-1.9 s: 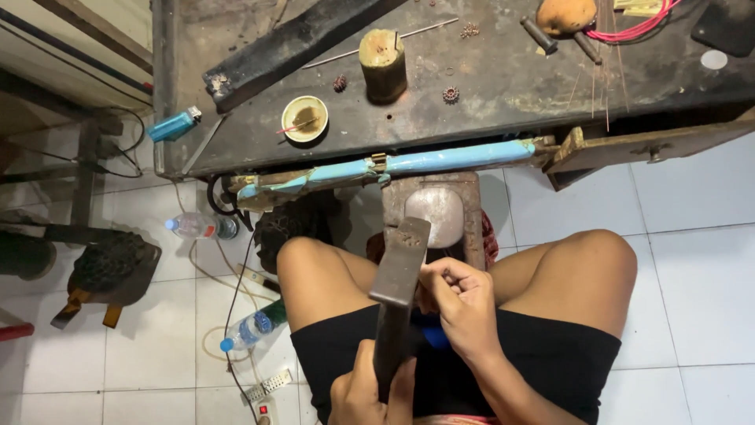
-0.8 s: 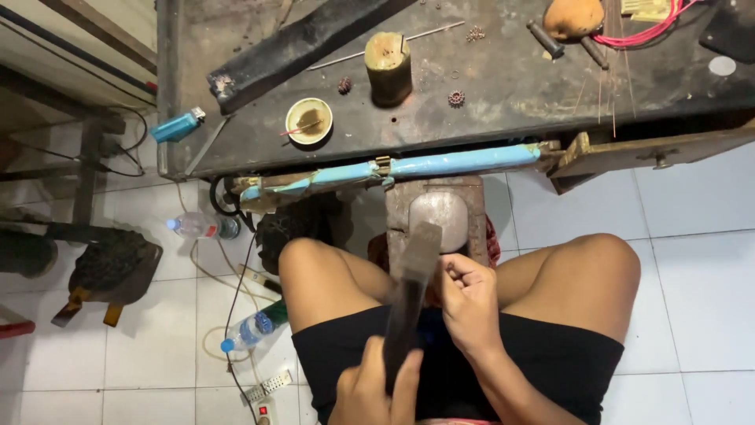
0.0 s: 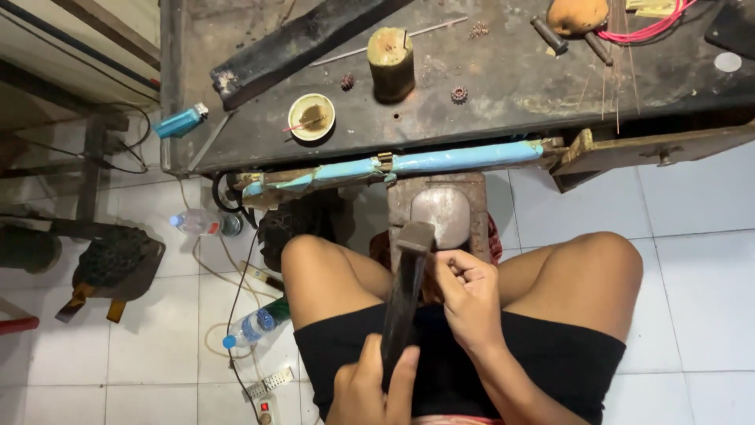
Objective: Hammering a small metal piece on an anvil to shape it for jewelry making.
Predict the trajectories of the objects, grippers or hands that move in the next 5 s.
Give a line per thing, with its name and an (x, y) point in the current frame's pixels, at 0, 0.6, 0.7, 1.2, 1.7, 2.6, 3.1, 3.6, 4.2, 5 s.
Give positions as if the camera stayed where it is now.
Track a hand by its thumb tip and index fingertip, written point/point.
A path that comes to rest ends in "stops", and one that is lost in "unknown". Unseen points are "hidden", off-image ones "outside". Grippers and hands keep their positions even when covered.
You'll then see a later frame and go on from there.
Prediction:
left hand: (409, 350)/(401, 358) (404, 357)/(398, 366) (409, 352)/(400, 369) (414, 343)/(396, 353) (409, 356)/(404, 364) (415, 349)/(401, 360) (418, 354)/(402, 370) (411, 357)/(403, 378) (416, 351)/(402, 359) (416, 348)/(401, 359)
right hand: (430, 253)/(425, 280) (427, 258)/(427, 284) (427, 259)/(432, 286) (434, 260)/(439, 285) (429, 256)/(430, 278) (431, 257)/(435, 282) (432, 260)/(434, 282) (435, 262)/(434, 283) (434, 260)/(436, 284) (433, 263)/(439, 292)

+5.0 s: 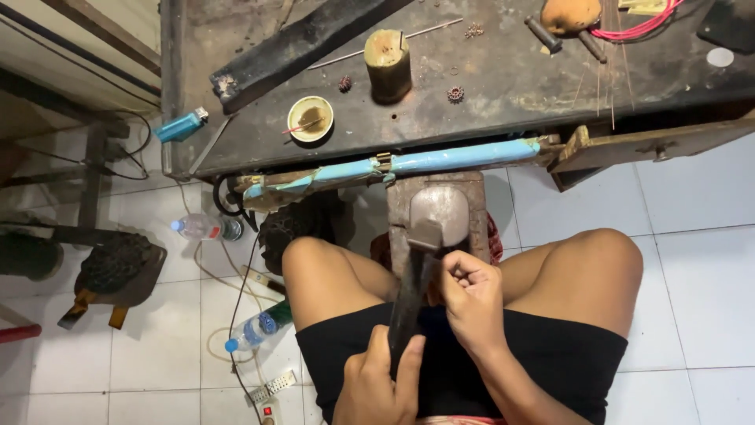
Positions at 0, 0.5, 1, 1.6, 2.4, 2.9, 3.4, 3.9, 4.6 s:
hammer with dark handle: (410, 292) (412, 296) (413, 290) (375, 293) (419, 292) (407, 304) (410, 304) (414, 305) (417, 296)
left hand: (416, 345)/(401, 357) (417, 347)/(402, 359) (417, 342)/(401, 355) (380, 322)/(378, 333) (417, 342)/(416, 356) (411, 352)/(415, 357) unknown

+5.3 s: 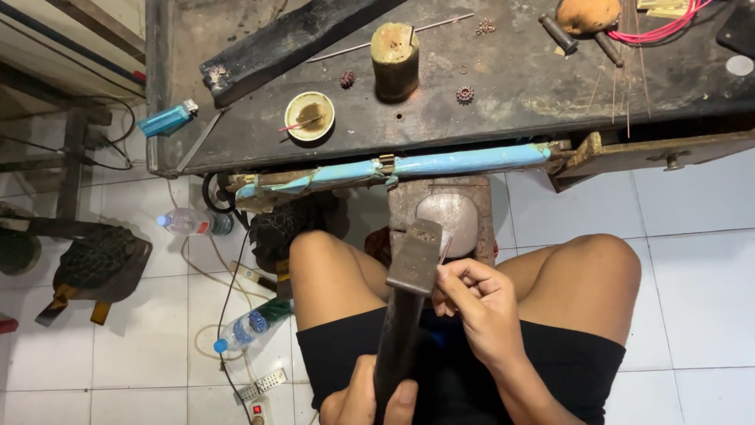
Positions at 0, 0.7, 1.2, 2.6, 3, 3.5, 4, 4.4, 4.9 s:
hammer with dark handle: (405, 313) (421, 315) (423, 309) (384, 303) (390, 297) (392, 294) (391, 294) (389, 310) (411, 308)
left hand: (402, 377)/(410, 388) (418, 371)/(414, 377) (420, 369)/(412, 378) (389, 353)/(388, 362) (396, 336)/(384, 344) (397, 335)/(380, 330) (396, 330)/(389, 350) (393, 363)/(397, 366) (411, 358)/(403, 369)
right hand: (440, 270)/(432, 286) (438, 274)/(440, 294) (442, 274)/(438, 290) (435, 266)/(440, 284) (434, 267)/(442, 287) (442, 265)/(449, 284) (447, 269)/(454, 237) (435, 281)/(424, 274) (439, 280)/(426, 285)

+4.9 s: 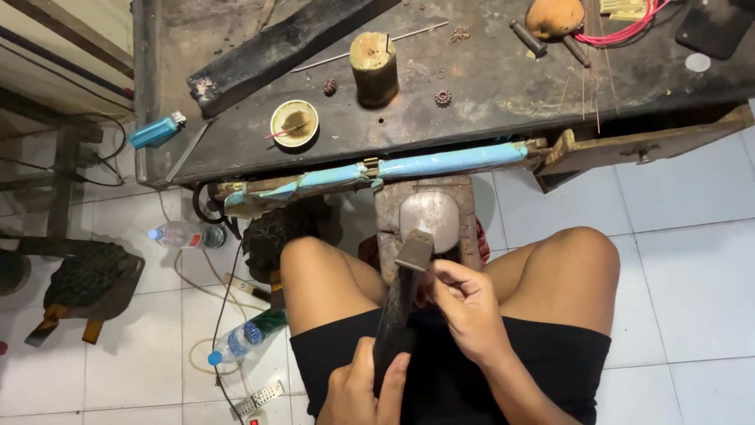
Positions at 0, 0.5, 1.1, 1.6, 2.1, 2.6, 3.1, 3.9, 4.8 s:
hammer with dark handle: (399, 305) (402, 304) (391, 335) (399, 308) (400, 309) (393, 309) (369, 328) (382, 323) (386, 323)
left hand: (400, 354)/(393, 365) (401, 362)/(400, 365) (401, 378)/(403, 387) (404, 364)/(400, 375) (414, 366)/(396, 376) (400, 368)/(393, 378) (372, 382)/(373, 391) (385, 371)/(376, 376) (389, 371)/(375, 377)
right hand: (424, 275)/(412, 281) (427, 267)/(414, 268) (421, 266)/(414, 268) (426, 263)/(418, 270) (427, 265)/(420, 266) (426, 264)/(417, 262) (403, 301)/(397, 288) (405, 293)/(409, 297) (405, 291)/(410, 294)

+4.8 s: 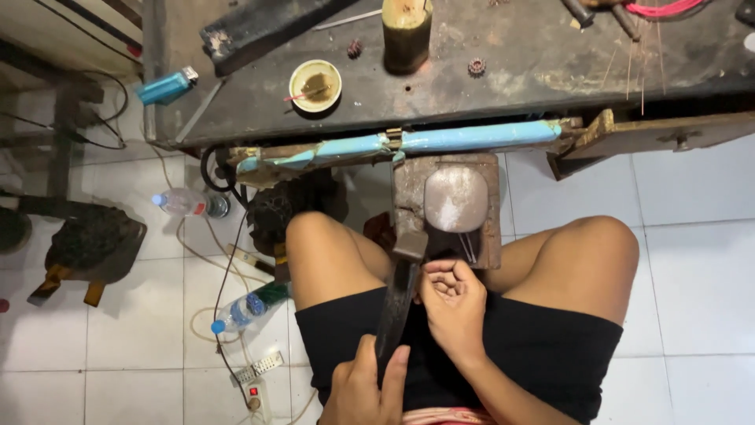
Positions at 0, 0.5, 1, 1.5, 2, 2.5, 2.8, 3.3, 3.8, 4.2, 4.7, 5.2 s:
hammer with dark handle: (398, 300) (357, 281) (383, 280) (394, 277) (403, 271) (418, 278) (417, 279) (425, 283) (422, 295) (423, 275) (428, 290) (423, 283)
short thin metal rod: hidden (445, 242) (453, 224) (452, 234) (454, 225) hidden hidden hidden hidden hidden hidden hidden
left hand: (399, 347)/(384, 352) (362, 332)/(363, 348) (384, 335)/(384, 356) (393, 332)/(391, 348) (401, 324)/(398, 338) (417, 333)/(410, 346) (418, 329)/(407, 345) (426, 342)/(422, 348) (425, 347)/(417, 356) (425, 335)/(412, 343) (428, 341)/(418, 355) (426, 339)/(417, 354)
right hand: (420, 269)/(425, 272) (437, 264)/(446, 263) (447, 242)/(452, 243) (470, 241)/(446, 244) (454, 243)/(440, 255) (451, 245)/(447, 268) (452, 244)/(448, 268) (451, 239)/(451, 271) (455, 240)/(451, 269) (454, 238)/(453, 271) stops

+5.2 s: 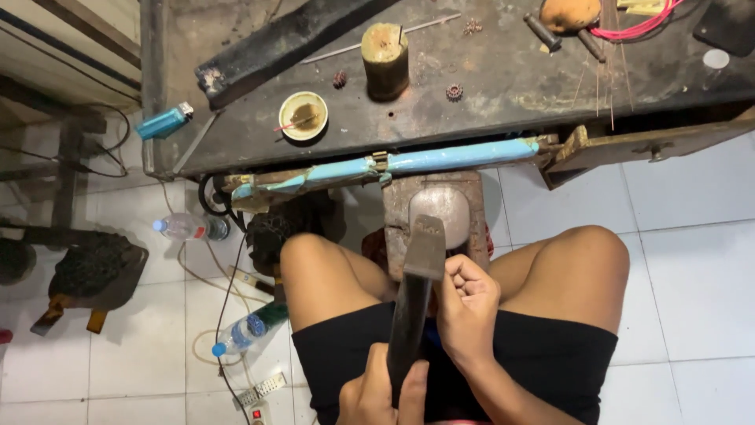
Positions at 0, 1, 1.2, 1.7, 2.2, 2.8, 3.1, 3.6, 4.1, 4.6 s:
hammer with dark handle: (413, 302) (383, 284) (392, 286) (391, 287) (390, 282) (411, 299) (411, 317) (415, 306) stops
left hand: (417, 358)/(409, 373) (388, 324)/(386, 322) (396, 322)/(392, 306) (395, 316)/(391, 317) (395, 311)/(394, 323) (410, 351)/(409, 354) (415, 359)/(414, 371) (416, 362)/(410, 368) (415, 362)/(409, 380) (416, 360)/(407, 377)
right hand: (437, 261)/(442, 295) (434, 262)/(439, 284) (433, 259)/(435, 276) (453, 260)/(438, 271) (440, 257)/(433, 272) (436, 264)/(437, 296) (435, 266)/(431, 292) (436, 268)/(432, 293) (432, 269)/(433, 293) (436, 262)/(433, 292)

